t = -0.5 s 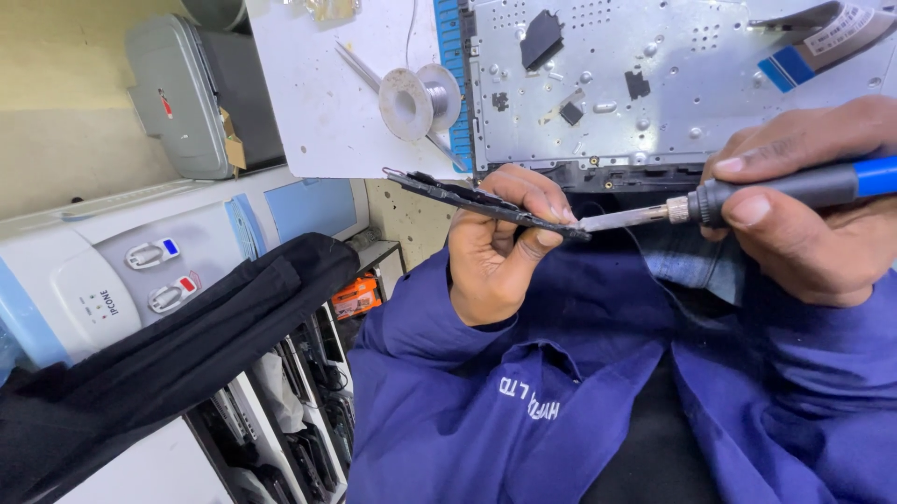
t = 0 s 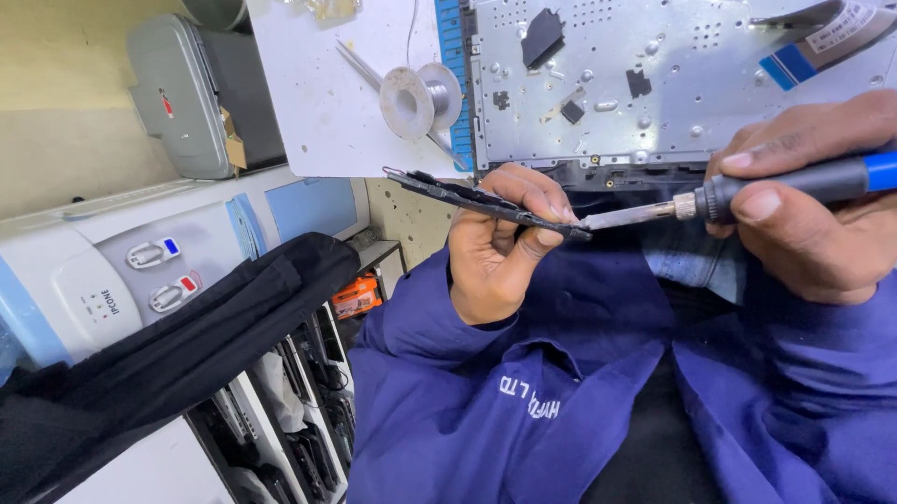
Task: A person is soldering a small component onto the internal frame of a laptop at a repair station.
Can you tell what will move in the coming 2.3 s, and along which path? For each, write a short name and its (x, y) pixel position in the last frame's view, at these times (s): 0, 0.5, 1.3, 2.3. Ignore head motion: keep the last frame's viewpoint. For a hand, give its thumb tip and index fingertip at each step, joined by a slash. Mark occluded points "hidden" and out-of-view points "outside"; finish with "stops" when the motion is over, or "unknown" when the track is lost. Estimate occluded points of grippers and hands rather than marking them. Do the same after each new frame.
blue and black soldering iron: (754, 193) (780, 194) (804, 195) (802, 138)
thin black plastic laptop frame piece: (488, 206) (491, 206) (484, 289) (494, 217)
left hand: (554, 225)/(544, 215) (549, 228)/(544, 219) (561, 312)/(549, 309) (548, 254)/(544, 223)
right hand: (747, 186)/(738, 158) (787, 184)/(772, 163) (824, 181)/(801, 167) (820, 172)/(799, 106)

